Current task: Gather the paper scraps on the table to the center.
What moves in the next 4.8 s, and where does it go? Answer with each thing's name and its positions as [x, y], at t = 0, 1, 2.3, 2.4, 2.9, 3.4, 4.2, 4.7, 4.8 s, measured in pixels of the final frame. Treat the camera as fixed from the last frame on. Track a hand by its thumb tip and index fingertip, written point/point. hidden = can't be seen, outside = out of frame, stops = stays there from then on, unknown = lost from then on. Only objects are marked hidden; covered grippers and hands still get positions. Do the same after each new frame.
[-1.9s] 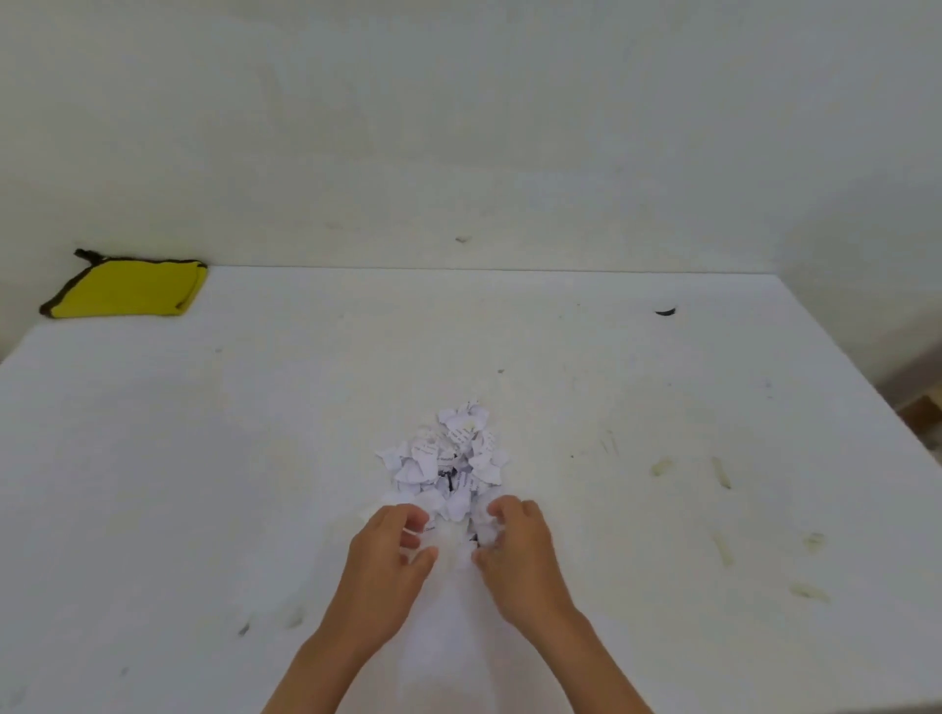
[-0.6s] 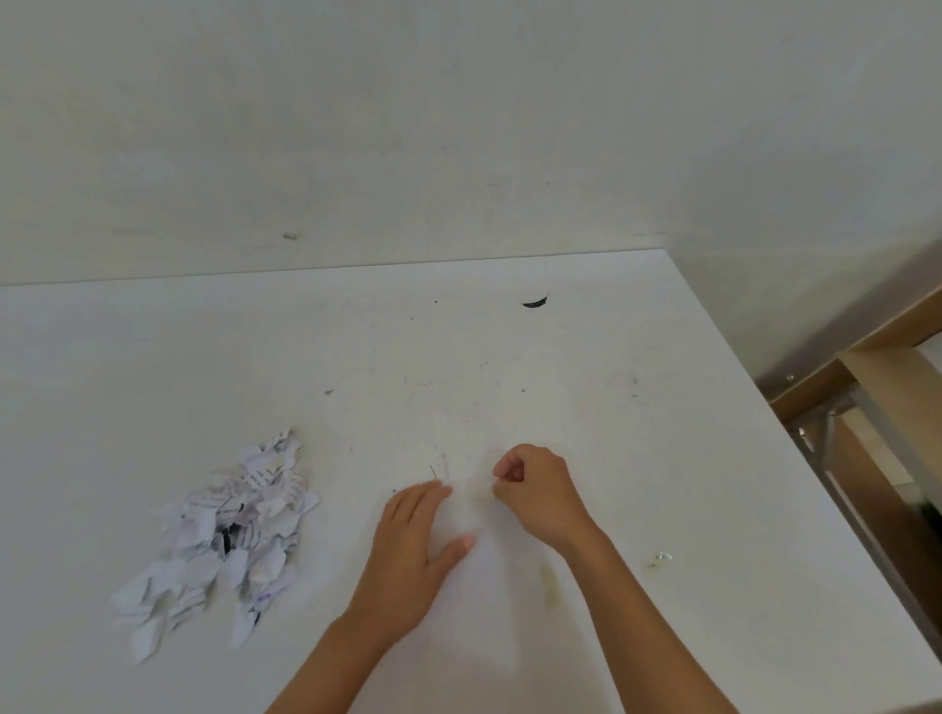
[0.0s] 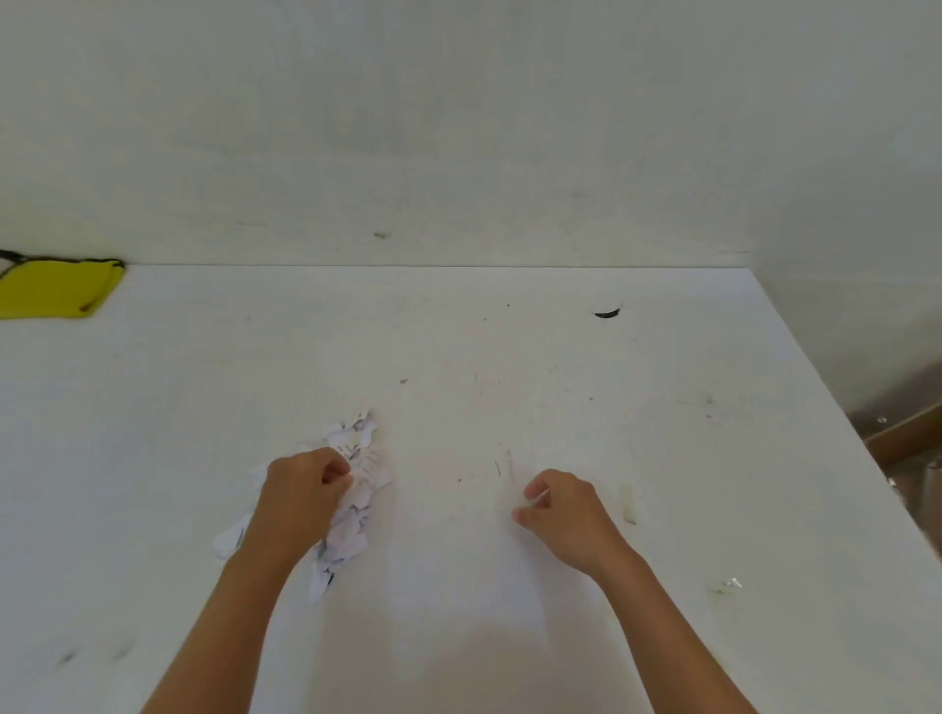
yellowish clear tape scrap: [629, 505] [629, 512] [589, 496] [510, 480] hidden hidden hidden hidden hidden
yellowish clear tape scrap: [608, 597] [608, 597] [608, 597] [608, 597] [608, 597] [611, 600] [614, 594] [384, 500] [363, 505]
left hand: [337, 476]/[345, 478] [590, 586]/[552, 526] [573, 508]/[578, 513] [495, 486]/[500, 492] [349, 493]/[350, 480] [582, 617]/[552, 546] [622, 613]/[603, 565] [375, 495]/[374, 499] [334, 506]/[337, 514]
right hand: [515, 502]/[523, 492] [644, 490]/[628, 492] [600, 503]/[616, 511] [572, 502]/[590, 508] [541, 540]/[546, 550] [609, 567]/[601, 555] [619, 580]/[621, 601] [550, 571]/[555, 577] [552, 565]/[554, 573]

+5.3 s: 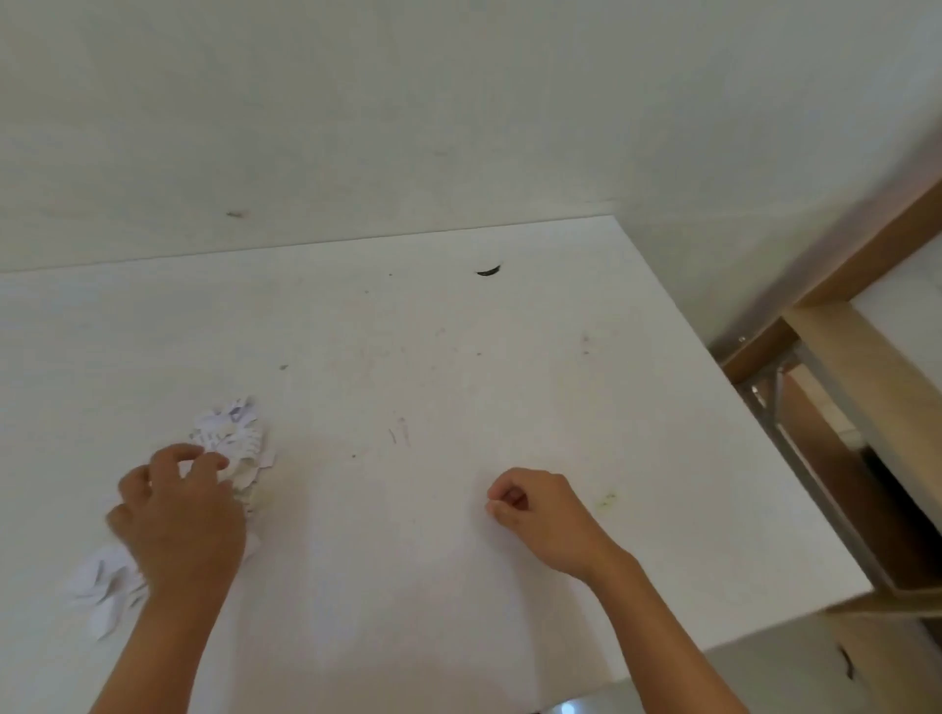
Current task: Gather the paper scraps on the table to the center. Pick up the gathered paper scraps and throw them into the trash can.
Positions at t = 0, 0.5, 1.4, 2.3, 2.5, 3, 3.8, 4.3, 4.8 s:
pile of white paper scraps: [206, 464] [206, 464] [206, 464] [206, 464] [206, 464] [206, 464] [206, 464] [206, 464] [136, 504]
yellowish clear tape scrap: [608, 501] [606, 503] [551, 500] hidden hidden hidden hidden hidden hidden
yellowish clear tape scrap: [594, 563] [594, 563] [594, 563] [594, 563] [594, 563] [591, 563] [539, 541] [228, 511] hidden
left hand: [205, 492]/[210, 480] [561, 557]/[529, 499] [539, 506]/[550, 513] [360, 494]/[348, 495] [536, 576]/[512, 518] [558, 613]/[523, 533] [526, 550]/[536, 556] [203, 525]/[203, 531] [127, 540]/[146, 550]
right hand: [488, 500]/[485, 500] [625, 491]/[615, 488] [553, 497]/[553, 505] [580, 504]/[574, 500] [614, 545]/[609, 540] [619, 554]/[606, 554] [549, 544]/[551, 559] [353, 535]/[349, 542] [217, 494]/[225, 489]

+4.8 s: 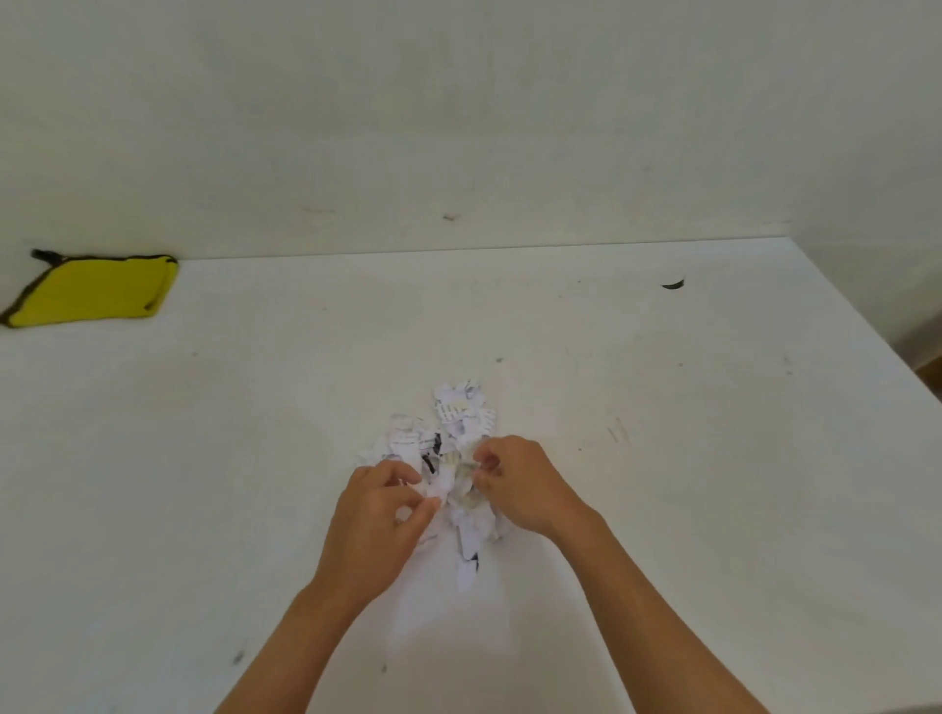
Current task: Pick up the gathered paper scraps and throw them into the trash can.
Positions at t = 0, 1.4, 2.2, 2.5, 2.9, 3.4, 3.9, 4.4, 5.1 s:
pile of white paper scraps: [445, 468] [385, 447] [355, 467] [335, 447] [353, 473] [342, 461] [298, 469] [274, 478] [360, 448]
left hand: [438, 499]/[428, 512] [403, 412]/[423, 422] [331, 433]/[334, 418] [351, 424]/[370, 415] [357, 435]/[373, 426] [353, 433]/[352, 424] [312, 442]/[297, 442] [282, 451]/[269, 446] [368, 428]/[387, 424]
right hand: [482, 469]/[478, 466] [351, 458]/[366, 393] [397, 461]/[408, 396] [343, 449]/[350, 405] [354, 412]/[369, 370] [372, 409]/[385, 377] [386, 575]/[465, 469] [315, 490]/[343, 454] [358, 424]/[345, 406]

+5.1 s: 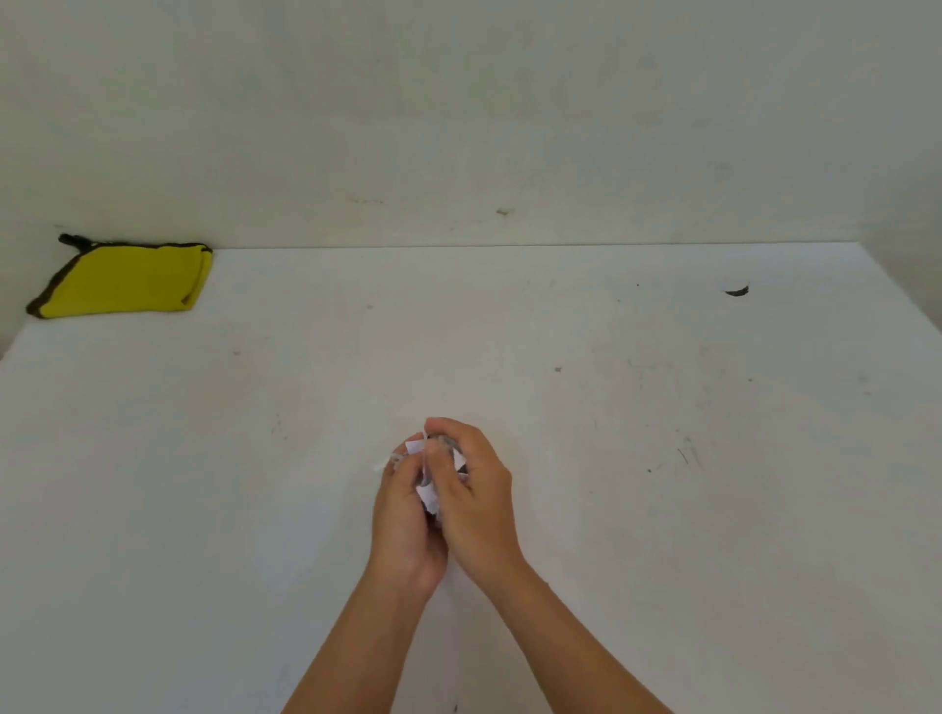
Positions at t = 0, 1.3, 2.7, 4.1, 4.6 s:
pile of white paper scraps: [434, 474] [362, 508] [477, 492] outside outside
left hand: [435, 447]/[456, 444] [358, 468]/[363, 456] [479, 461]/[480, 442] outside outside
right hand: [428, 444]/[415, 424] [431, 483]/[449, 420] [491, 465]/[474, 445] outside outside

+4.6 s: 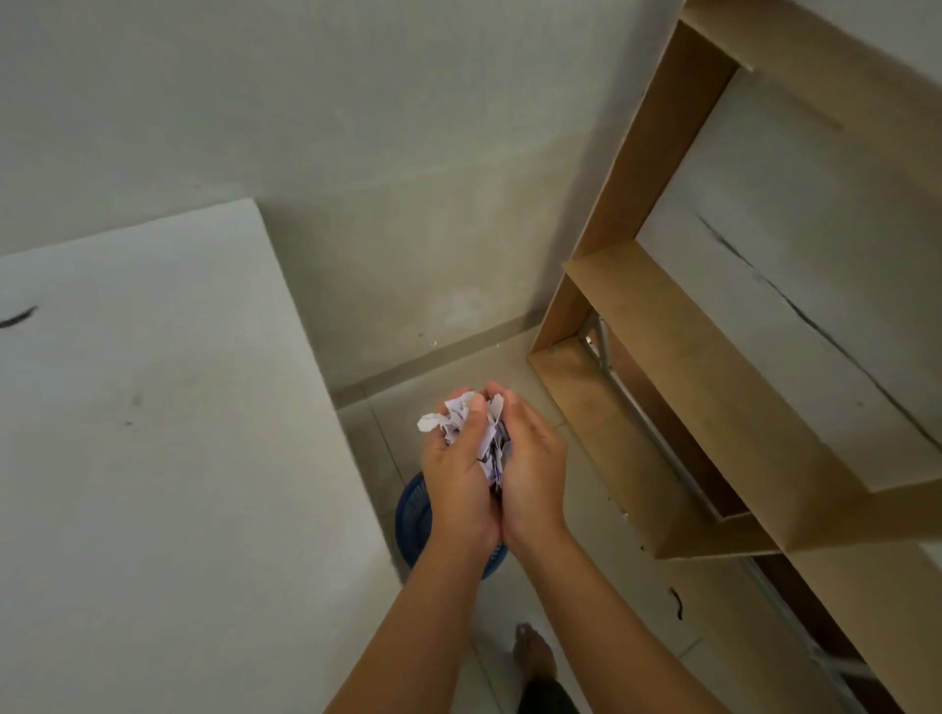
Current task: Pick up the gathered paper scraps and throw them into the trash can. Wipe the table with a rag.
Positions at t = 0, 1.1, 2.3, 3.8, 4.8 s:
pile of white paper scraps: [483, 434] [464, 526] hidden hidden hidden
left hand: [484, 403]/[498, 397] [445, 507]/[441, 523] outside outside outside
right hand: [496, 401]/[471, 391] [477, 506]/[464, 514] outside outside outside

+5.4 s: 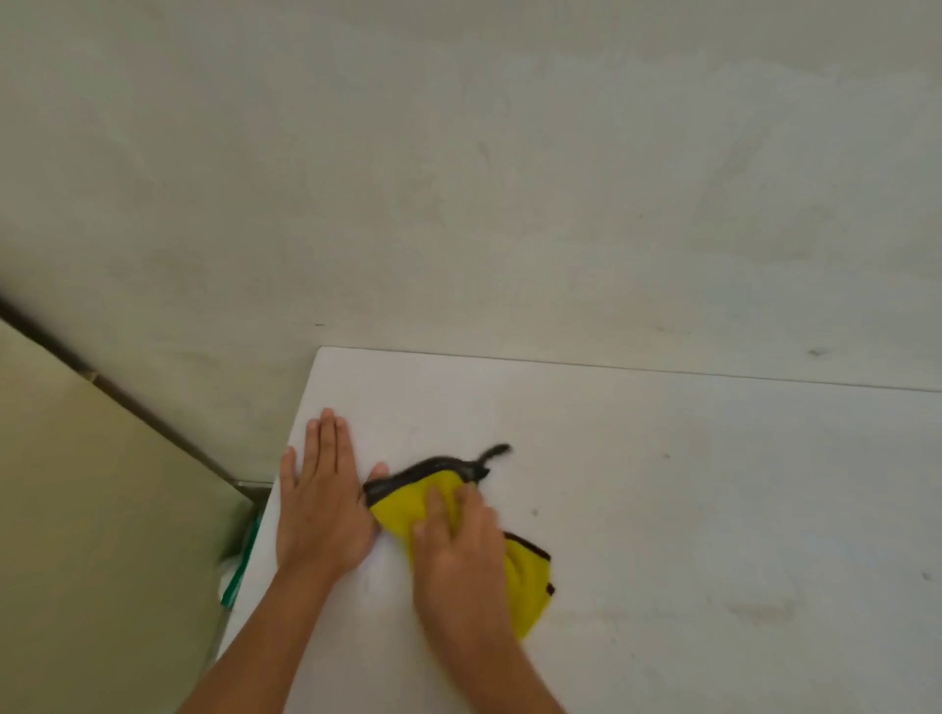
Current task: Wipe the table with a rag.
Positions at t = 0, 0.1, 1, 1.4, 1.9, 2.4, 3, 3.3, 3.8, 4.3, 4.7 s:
yellow rag with black trim: [459, 542] [493, 553] [800, 681] [446, 686] [508, 512] [600, 426] [644, 435] [450, 437] [716, 477] [554, 635] outside
left hand: [379, 467]/[333, 415] [378, 464]/[331, 413] [355, 613]/[316, 537] [350, 612]/[326, 540] [370, 488]/[345, 434] [373, 472]/[351, 421] [374, 473]/[352, 424] [369, 478]/[350, 439] [375, 478]/[351, 414] [338, 621]/[311, 565] [338, 707]/[304, 623]
right hand: [432, 508]/[440, 492] [458, 509]/[465, 502] [708, 562]/[710, 558] [390, 606]/[400, 565] [483, 437]/[500, 410] [622, 404]/[616, 403] [632, 399]/[657, 392] [437, 395]/[454, 376] [697, 434]/[711, 436] [501, 546]/[515, 544] [586, 550]/[575, 545]

